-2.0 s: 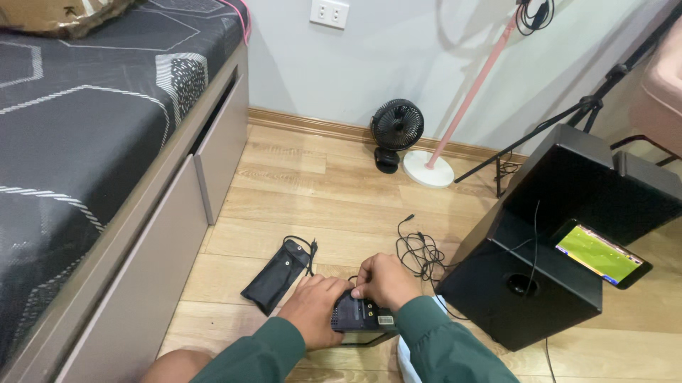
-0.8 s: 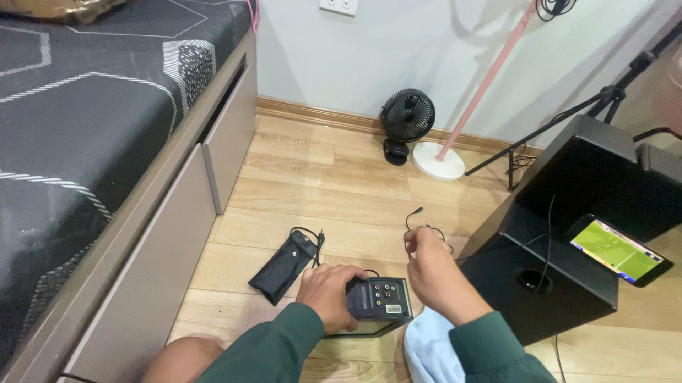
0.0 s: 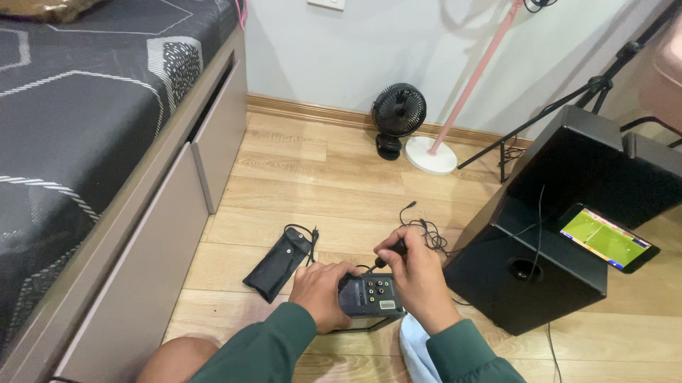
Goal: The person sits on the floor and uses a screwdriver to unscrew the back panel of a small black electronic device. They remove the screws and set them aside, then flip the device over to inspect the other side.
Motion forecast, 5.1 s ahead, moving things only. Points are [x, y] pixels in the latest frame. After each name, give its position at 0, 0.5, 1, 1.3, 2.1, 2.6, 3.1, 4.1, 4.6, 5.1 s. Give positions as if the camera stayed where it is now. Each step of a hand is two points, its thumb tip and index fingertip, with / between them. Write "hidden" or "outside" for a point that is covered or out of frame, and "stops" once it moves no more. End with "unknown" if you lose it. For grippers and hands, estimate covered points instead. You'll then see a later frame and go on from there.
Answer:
black-handled screwdriver: [387, 256] [383, 257] [380, 256] [378, 256] [373, 254] [375, 255] [373, 256] [376, 258] [372, 257] [370, 254]
right hand: [386, 251]/[388, 246] [380, 254]/[383, 249] [375, 257]/[374, 253] [374, 255]/[377, 252] [375, 251]/[376, 249] [402, 254]/[381, 248] [373, 259]/[381, 250] [401, 260]/[382, 249] [380, 259]/[380, 253] [369, 244]/[361, 241]

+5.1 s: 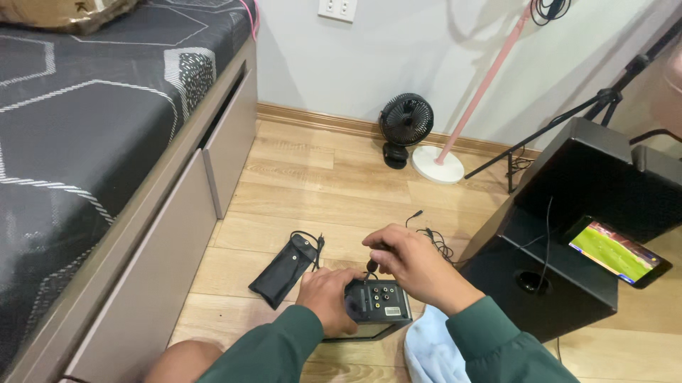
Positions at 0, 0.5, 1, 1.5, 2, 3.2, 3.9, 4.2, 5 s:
small black electronic device: [374, 307] [374, 306] [372, 308] [368, 306] [367, 306] [373, 300] [375, 301] [373, 302] [370, 290]
black-handled screwdriver: [374, 262] [381, 260] [384, 271] [382, 261] [377, 261] [378, 263] [371, 266] [371, 264] [378, 265]
left hand: [352, 332]/[363, 280] [355, 333]/[363, 279] [357, 330]/[364, 278] [355, 326]/[362, 275] [352, 327]/[361, 276] [362, 317]/[362, 272] [361, 303]/[363, 284] [345, 305]/[361, 279] [363, 291]/[362, 274]
right hand: [373, 252]/[366, 249] [387, 249]/[377, 245] [391, 276]/[386, 274] [387, 264]/[384, 261] [380, 267]/[375, 258] [381, 252]/[367, 245] [371, 257]/[358, 250] [376, 253]/[363, 246] [379, 255]/[373, 247]

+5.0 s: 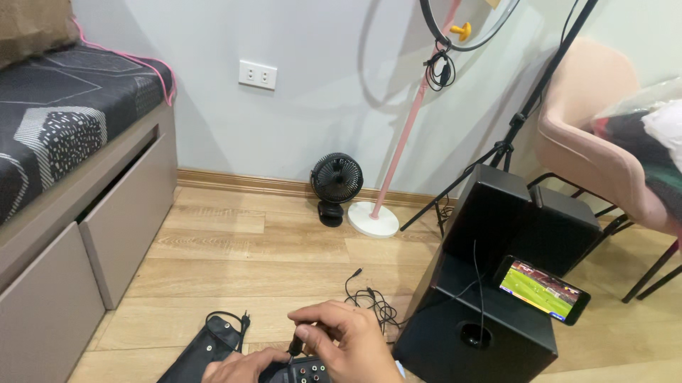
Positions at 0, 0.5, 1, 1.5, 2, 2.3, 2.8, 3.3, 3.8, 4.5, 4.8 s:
left hand: [291, 379]/[292, 354] outside/[290, 357] outside/[290, 356] outside/[292, 358] outside/[291, 357] outside/[291, 359] outside/[290, 359] outside/[293, 357] outside/[293, 356] outside/[294, 361] outside/[294, 360]

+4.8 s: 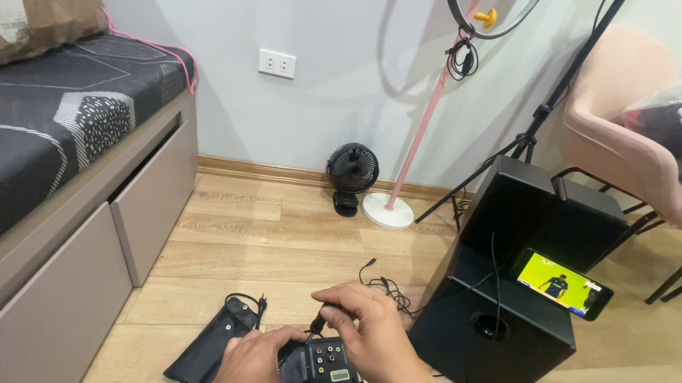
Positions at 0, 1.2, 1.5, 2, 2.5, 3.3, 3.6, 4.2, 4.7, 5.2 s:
small black electronic device: [320, 364] [315, 382] stops
left hand: [303, 380]/[310, 340] outside/[305, 343] stops
right hand: [324, 309]/[315, 300] [327, 315]/[319, 307] [322, 319]/[313, 306] [327, 321]/[321, 313] [330, 319]/[321, 309] [322, 321]/[313, 315] [323, 320]/[311, 315] [323, 322]/[320, 317] [324, 317]/[319, 308] [320, 322]/[316, 311]

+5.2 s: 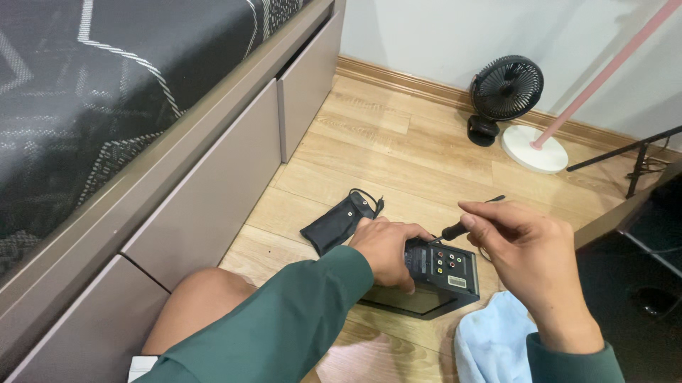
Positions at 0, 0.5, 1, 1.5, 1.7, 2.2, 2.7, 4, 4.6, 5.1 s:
left hand: [411, 294]/[430, 242] [411, 294]/[430, 242] [411, 294]/[431, 240] [412, 295]/[431, 241] [412, 293]/[431, 242] [412, 295]/[431, 241] [425, 296]/[433, 243] [439, 260]/[430, 248] [436, 252]/[431, 247] [441, 255]/[434, 247]

